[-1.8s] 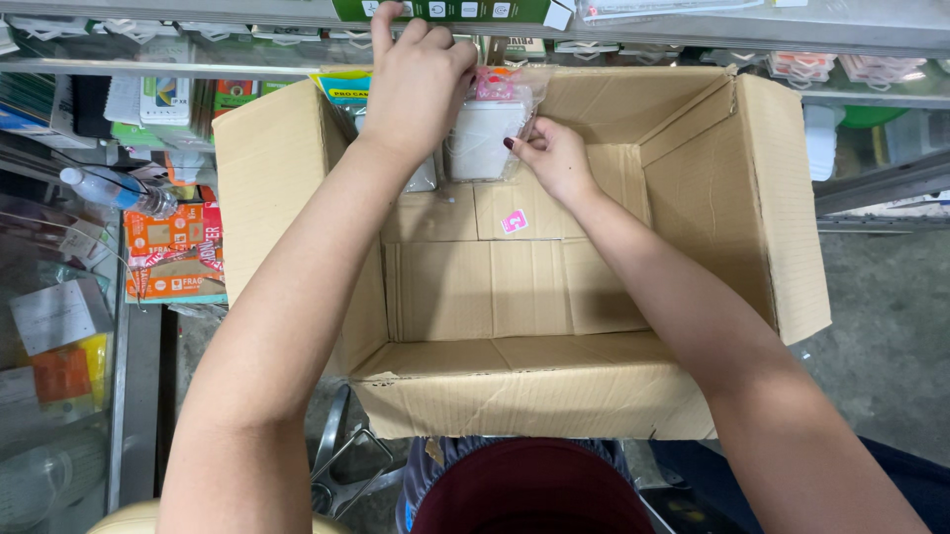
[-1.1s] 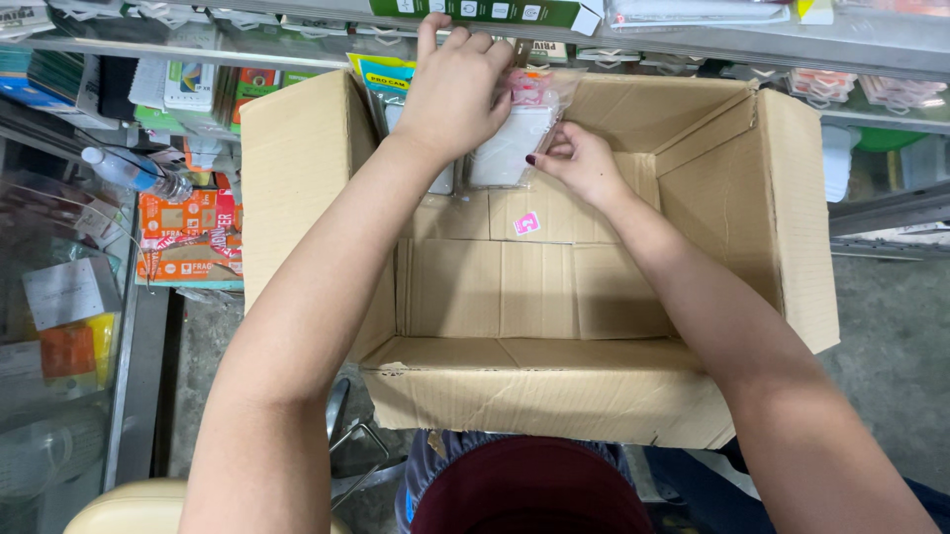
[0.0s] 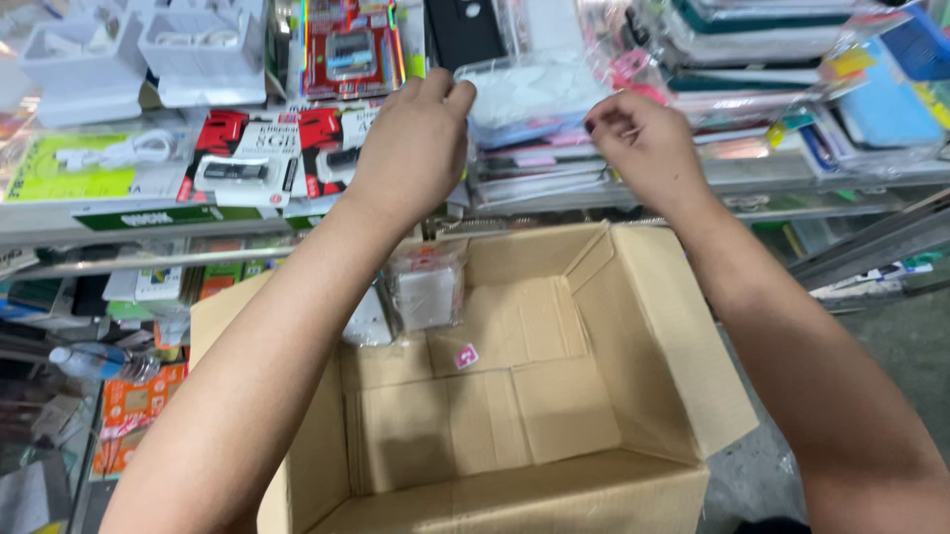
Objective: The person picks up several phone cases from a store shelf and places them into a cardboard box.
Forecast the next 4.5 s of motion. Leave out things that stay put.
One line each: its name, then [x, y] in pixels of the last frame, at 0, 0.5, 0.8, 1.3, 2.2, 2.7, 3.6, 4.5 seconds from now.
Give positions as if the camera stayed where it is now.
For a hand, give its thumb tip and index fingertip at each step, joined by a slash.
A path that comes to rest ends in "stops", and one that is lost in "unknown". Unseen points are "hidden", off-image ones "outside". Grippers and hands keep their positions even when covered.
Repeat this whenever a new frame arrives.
clear butterfly phone case: [527, 92] [527, 92] [532, 81] [537, 79] [544, 62] [564, 33] [510, 277] [482, 408]
white foam insert: [527, 93] [527, 93] [532, 83] [537, 81] [544, 63] [564, 35] [510, 278] [482, 408]
clear plastic sleeve with NEW tag: [542, 92] [542, 92] [543, 81] [548, 79] [554, 63] [567, 36] [519, 264] [480, 375]
left hand: [454, 131]/[466, 99] [444, 85]/[443, 67] [447, 80]/[440, 68] [486, 80]/[458, 50] [498, 46]/[485, 34] [497, 25]/[486, 22] [442, 331]/[425, 289] [431, 424]/[452, 396]
right hand: [593, 137]/[591, 125] [616, 89]/[614, 68] [610, 86]/[607, 61] [596, 93]/[602, 65] [586, 105]/[601, 67] [610, 76]/[637, 18] [585, 290]/[548, 267] [525, 408]/[518, 365]

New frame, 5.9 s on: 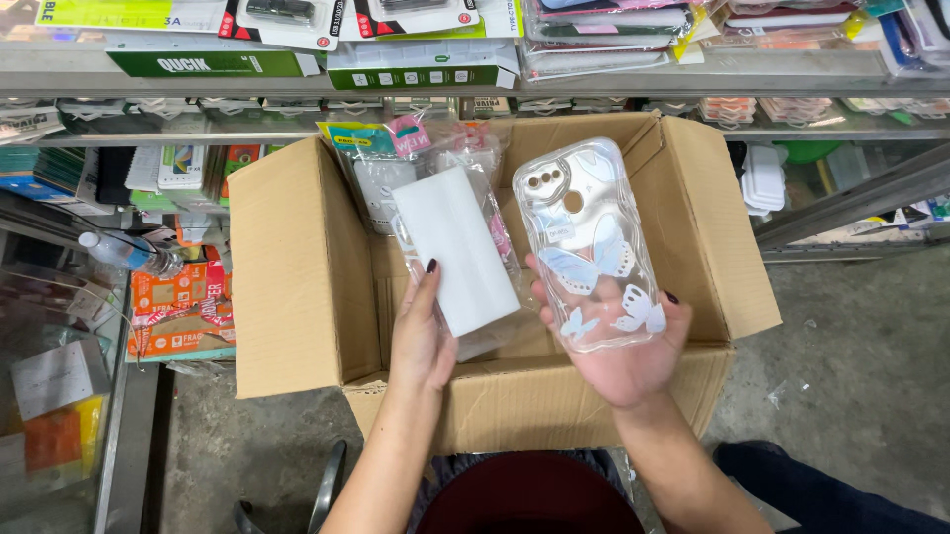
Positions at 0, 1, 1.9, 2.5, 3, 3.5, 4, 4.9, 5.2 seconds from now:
clear butterfly phone case: [588, 245] [534, 267] [500, 269] [511, 276] [508, 274] [497, 274] [500, 267] [517, 270] [523, 272]
white foam insert: [456, 251] [481, 260] [497, 263] [511, 274] [510, 273] [561, 263] [597, 246] [517, 270] [523, 274]
clear plastic sleeve with NEW tag: [447, 233] [478, 238] [491, 239] [506, 250] [505, 253] [494, 246] [492, 238] [510, 241] [516, 239]
left hand: [436, 269]/[442, 242] [465, 276]/[472, 247] [472, 283]/[486, 255] [476, 283]/[500, 267] [474, 279]/[498, 263] [464, 278]/[484, 253] [469, 274]/[487, 246] [516, 289]/[510, 254] [520, 296]/[514, 257]
right hand: [660, 304]/[586, 244] [559, 347]/[544, 282] [575, 292]/[574, 268] [567, 284]/[553, 275] [556, 288]/[545, 277] [587, 272]/[585, 263] [646, 262]/[654, 235] [548, 305]/[561, 271] [558, 286]/[571, 251]

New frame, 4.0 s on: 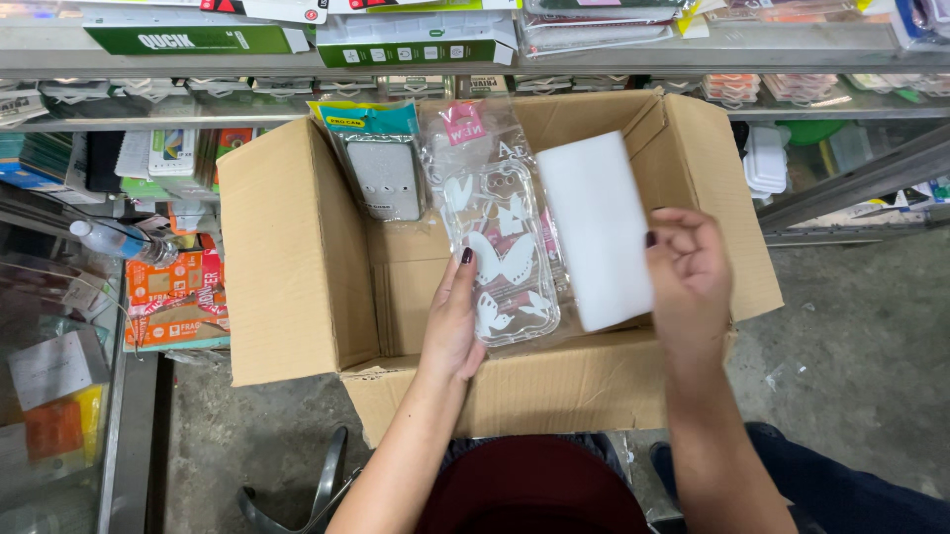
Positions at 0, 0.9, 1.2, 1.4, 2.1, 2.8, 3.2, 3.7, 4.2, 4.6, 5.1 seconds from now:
clear butterfly phone case: [500, 252] [518, 255] [524, 257] [529, 261] [531, 260] [501, 234] [498, 240] [527, 246] [582, 241] [583, 201] [574, 191]
white foam insert: [600, 230] [518, 255] [524, 259] [529, 264] [531, 262] [501, 235] [498, 241] [527, 247] [584, 241] [584, 201] [576, 191]
clear plastic sleeve with NEW tag: [493, 223] [511, 225] [517, 223] [530, 225] [532, 234] [493, 212] [492, 219] [527, 241] [529, 231] [542, 227] [533, 227]
left hand: [469, 259]/[487, 230] [517, 274]/[510, 239] [521, 281]/[514, 241] [525, 286]/[519, 244] [535, 302]/[524, 246] [513, 275]/[490, 226] [507, 280]/[488, 234] [513, 279]/[518, 249] [500, 287]/[471, 226] [522, 330]/[516, 274] [524, 319]/[510, 299]
right hand: [651, 247]/[659, 219] [550, 290]/[564, 256] [560, 271]/[574, 235] [562, 223]/[576, 174] [522, 204]/[538, 178] [532, 296]/[561, 283] [530, 313]/[544, 281] [550, 278]/[541, 261] [623, 252]/[584, 239] [611, 230]/[586, 222] [600, 226]/[582, 214]

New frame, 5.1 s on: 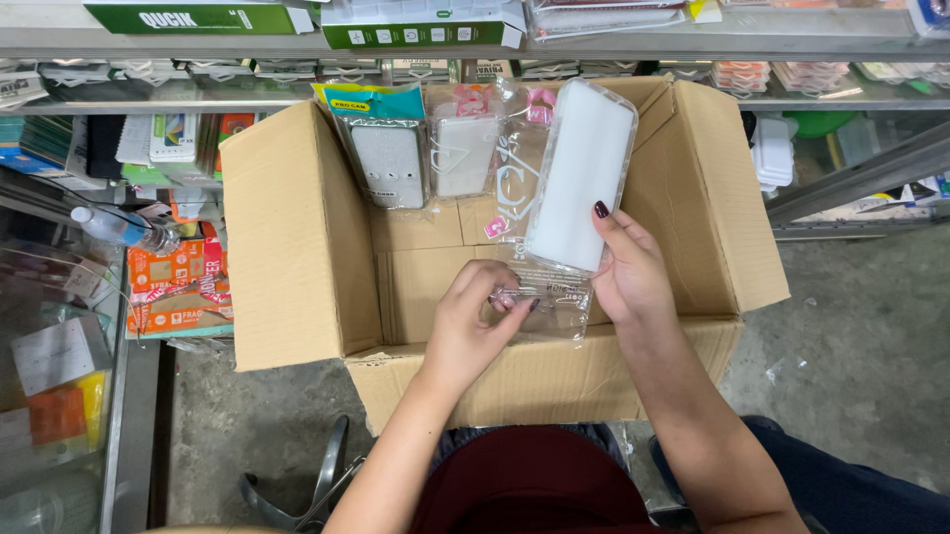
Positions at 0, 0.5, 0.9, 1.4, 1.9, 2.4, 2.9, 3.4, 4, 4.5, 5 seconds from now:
clear butterfly phone case: [580, 177] [579, 179] [570, 186] [560, 189] [570, 175] [620, 180] [599, 337] [583, 304] [554, 287] [528, 294] [550, 296]
white foam insert: [582, 177] [581, 179] [571, 186] [560, 190] [570, 175] [620, 180] [599, 337] [583, 304] [554, 287] [528, 294] [550, 296]
clear plastic sleeve with NEW tag: [539, 212] [538, 211] [535, 219] [532, 228] [540, 217] [513, 232] [514, 209] [511, 217] [512, 228] [459, 233] [471, 172]
left hand: [529, 303]/[515, 283] [495, 290]/[502, 283] [511, 302]/[501, 292] [518, 309]/[503, 301] [505, 319]/[520, 297] [503, 292]/[500, 282] [503, 252]/[499, 243] [521, 278]/[516, 266] [524, 286]/[517, 274] [422, 244]/[429, 203] [493, 237]/[471, 159]
right hand: [606, 212]/[587, 200] [600, 215]/[583, 205] [599, 215]/[579, 207] [590, 214]/[571, 215] [598, 203]/[582, 193] [646, 211]/[638, 195] [648, 335]/[624, 328] [621, 313]/[604, 315] [591, 303]/[573, 293] [576, 308]/[560, 300] [587, 313]/[578, 290]

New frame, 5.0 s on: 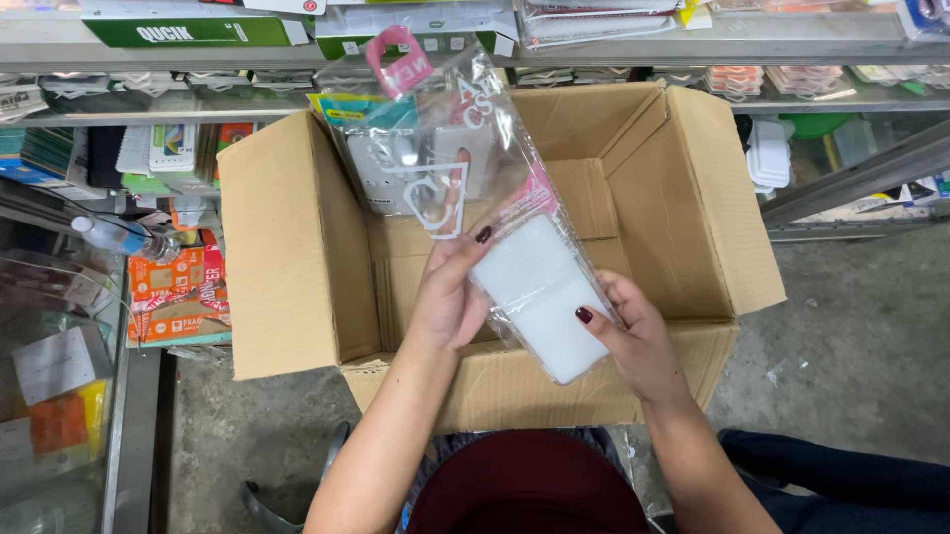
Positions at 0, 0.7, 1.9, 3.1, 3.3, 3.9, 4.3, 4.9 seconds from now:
clear butterfly phone case: [543, 297] [527, 270] [505, 199] [537, 207] [518, 201] [520, 193] [534, 187] [518, 196]
white foam insert: [543, 297] [527, 270] [505, 199] [537, 209] [518, 203] [520, 193] [534, 187] [518, 196]
clear plastic sleeve with NEW tag: [463, 175] [483, 189] [496, 189] [536, 188] [514, 188] [520, 178] [531, 168] [515, 173]
left hand: [485, 238]/[462, 163] [488, 224]/[472, 153] [509, 262]/[505, 207] [526, 271]/[512, 211] [510, 258]/[493, 201] [505, 277]/[463, 190] [521, 301]/[520, 277] [529, 289]/[512, 274]
right hand: [580, 313]/[572, 290] [551, 369]/[599, 270] [542, 367]/[581, 283] [556, 308]/[560, 291] [554, 325]/[559, 300] [586, 319]/[581, 317] [592, 291]/[593, 283] [581, 277]/[583, 272]

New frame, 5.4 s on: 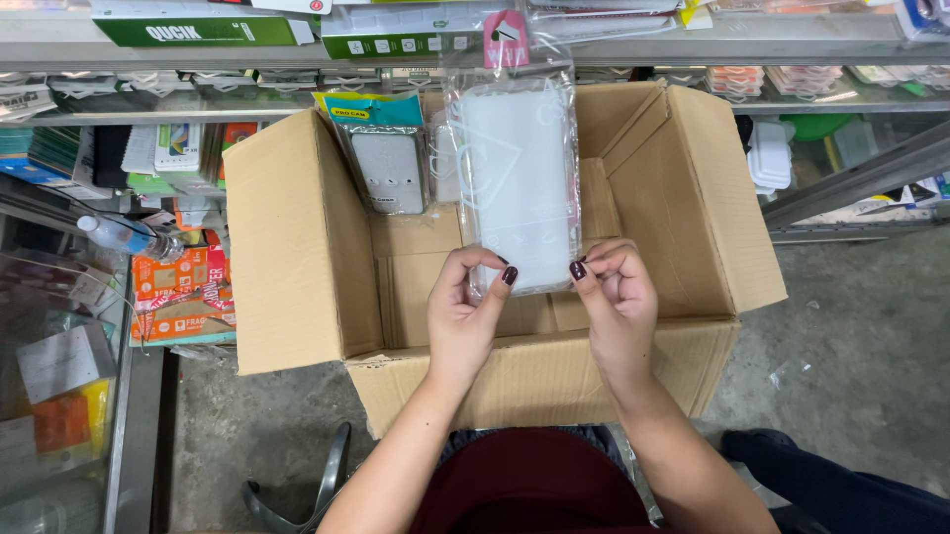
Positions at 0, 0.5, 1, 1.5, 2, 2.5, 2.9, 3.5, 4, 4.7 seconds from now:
clear butterfly phone case: [518, 187] [522, 184] [542, 182] [547, 179] [549, 193] [530, 191] [590, 199] [542, 213] [557, 205] [478, 196]
white foam insert: [518, 187] [522, 184] [542, 182] [547, 179] [549, 193] [530, 191] [590, 199] [542, 213] [557, 205] [478, 196]
clear plastic sleeve with NEW tag: [515, 162] [519, 158] [540, 154] [548, 152] [552, 167] [532, 167] [605, 184] [547, 194] [578, 187] [480, 180]
left hand: [512, 276]/[497, 267] [499, 275]/[490, 246] [502, 279]/[497, 264] [502, 273]/[493, 253] [526, 280]/[513, 256] [524, 274]/[505, 270] [557, 312]/[548, 269] [505, 285]/[477, 243] [544, 301]/[533, 248] [438, 160]/[439, 154]
right hand: [577, 269]/[591, 273] [591, 269]/[592, 259] [603, 271]/[611, 261] [607, 254]/[591, 238] [559, 280]/[563, 253] [569, 268]/[568, 236] [575, 273]/[569, 233] [571, 263]/[564, 215] [575, 236]/[572, 206] [502, 208]/[498, 193]

